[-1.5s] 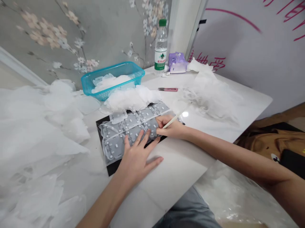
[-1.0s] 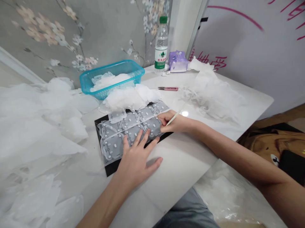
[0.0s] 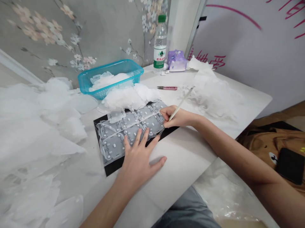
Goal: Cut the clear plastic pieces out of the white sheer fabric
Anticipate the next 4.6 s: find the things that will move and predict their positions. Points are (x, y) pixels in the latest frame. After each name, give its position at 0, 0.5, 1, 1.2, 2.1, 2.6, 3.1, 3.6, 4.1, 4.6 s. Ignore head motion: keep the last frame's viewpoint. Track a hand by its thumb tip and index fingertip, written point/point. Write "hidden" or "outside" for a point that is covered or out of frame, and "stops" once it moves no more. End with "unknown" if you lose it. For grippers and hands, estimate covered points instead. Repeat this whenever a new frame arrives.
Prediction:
white pen-shaped cutting tool: (179, 106) (198, 100) (199, 104) (200, 105) (196, 99) (196, 97) (201, 96) (195, 113) (192, 115) (192, 115)
sheer fabric panel with clear plastic pieces: (132, 130) (132, 130) (132, 130) (132, 130) (132, 130) (132, 130) (132, 130) (132, 130) (140, 137) (138, 139)
left hand: (164, 155)/(159, 137) (163, 155)/(158, 135) (182, 144)/(177, 128) (182, 143)/(177, 128) (181, 143)/(173, 126) (181, 143)/(173, 127) (180, 144)/(173, 127) (141, 139)/(140, 137) (109, 152)/(103, 151) (105, 143)/(99, 143)
right hand: (165, 124)/(170, 119) (175, 113)/(184, 111) (177, 120)/(185, 117) (176, 121)/(184, 118) (177, 117)/(183, 114) (179, 117)/(185, 113) (183, 113)/(189, 110) (192, 101)/(184, 104) (109, 142)/(108, 140) (111, 143)/(106, 142)

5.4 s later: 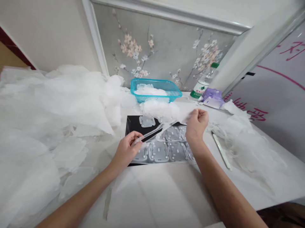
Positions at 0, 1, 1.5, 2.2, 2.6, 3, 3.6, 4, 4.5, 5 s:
sheer fabric panel with clear plastic pieces: (162, 146) (153, 144) (154, 148) (155, 154) (154, 151) (150, 153) (144, 153) (143, 149) (144, 150) (148, 147)
left hand: (143, 141)/(143, 140) (128, 138)/(128, 128) (144, 139)/(136, 128) (141, 149)/(142, 151) (141, 139)/(138, 135) (147, 147)/(142, 137) (147, 142)/(142, 132) (148, 141)/(140, 129) (147, 141)/(137, 134) (140, 141)/(142, 144)
right hand: (196, 110)/(196, 111) (151, 137)/(150, 136) (146, 134)/(144, 136) (207, 105)/(205, 106) (159, 131)/(157, 127) (151, 148)/(146, 140) (147, 141)/(141, 141) (152, 127)/(149, 129) (147, 137)/(141, 136) (213, 105)/(208, 109)

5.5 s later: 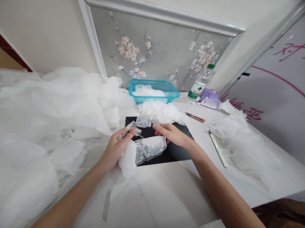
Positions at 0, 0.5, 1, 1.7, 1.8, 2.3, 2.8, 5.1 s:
sheer fabric panel with clear plastic pieces: (142, 149) (143, 146) (141, 154) (138, 155) (137, 154) (137, 162) (137, 146) (167, 131)
left hand: (136, 131)/(137, 131) (144, 140)/(140, 143) (143, 138)/(142, 143) (147, 145)/(145, 148) (146, 148)/(145, 151) (145, 153)/(141, 156) (140, 139)/(138, 134) (146, 143)/(145, 144)
right hand: (153, 126)/(156, 137) (154, 125)/(156, 122) (145, 139)/(140, 138) (150, 127)/(148, 130) (154, 124)/(152, 128) (218, 106)/(212, 107) (148, 137)/(150, 137) (201, 110)/(198, 111)

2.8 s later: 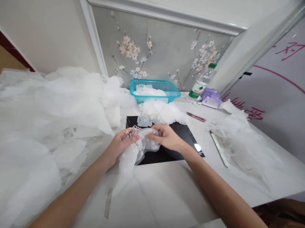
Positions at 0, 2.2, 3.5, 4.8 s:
sheer fabric panel with clear plastic pieces: (138, 146) (168, 131) (150, 132) (143, 143)
left hand: (142, 138)/(140, 134) (148, 143)/(146, 143) (145, 136)/(144, 144) (140, 138)/(139, 142)
right hand: (149, 136)/(151, 136) (202, 110)/(199, 111) (143, 140)/(142, 141) (229, 111)/(217, 109)

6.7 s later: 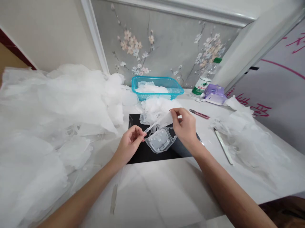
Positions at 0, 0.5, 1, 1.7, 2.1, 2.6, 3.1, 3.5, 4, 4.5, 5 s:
sheer fabric panel with clear plastic pieces: (159, 137) (156, 132) (155, 146) (141, 131) (141, 131) (144, 130) (146, 152) (143, 141) (144, 127) (276, 113) outside
left hand: (145, 133)/(142, 136) (146, 137)/(145, 134) (147, 143)/(136, 149) (144, 131)/(142, 131) (147, 133)/(144, 129) (147, 135)/(146, 136) (141, 144)/(135, 149) (140, 135)/(137, 132) (117, 125)/(118, 123) (117, 127)/(115, 123) (117, 122)/(116, 120)
right hand: (174, 110)/(171, 113) (185, 109)/(183, 111) (221, 104)/(215, 101) (146, 136)/(142, 132) (148, 134)/(144, 133) (158, 126)/(155, 127) (196, 104)/(193, 102) (152, 129)/(151, 117) (169, 118)/(162, 118) outside unknown

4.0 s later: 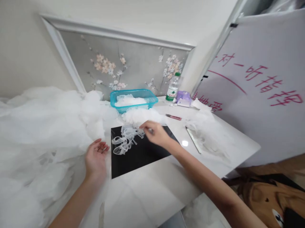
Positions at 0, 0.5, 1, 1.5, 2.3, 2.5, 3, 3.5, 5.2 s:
sheer fabric panel with clear plastic pieces: (127, 141) (218, 111) (250, 81) hidden hidden hidden hidden hidden hidden
white sheer fabric sheet: hidden hidden hidden hidden (1, 145) (1, 145) outside outside outside
left hand: (100, 144)/(101, 142) (100, 146)/(98, 143) (100, 141)/(99, 140) (104, 143)/(101, 140) (63, 149)/(71, 146) (11, 138)/(14, 140) unknown
right hand: (147, 128)/(141, 129) (246, 91)/(240, 89) outside outside (115, 163)/(113, 149) (116, 161)/(115, 153) (120, 159)/(117, 157) (123, 161)/(119, 158) (108, 189)/(110, 159)

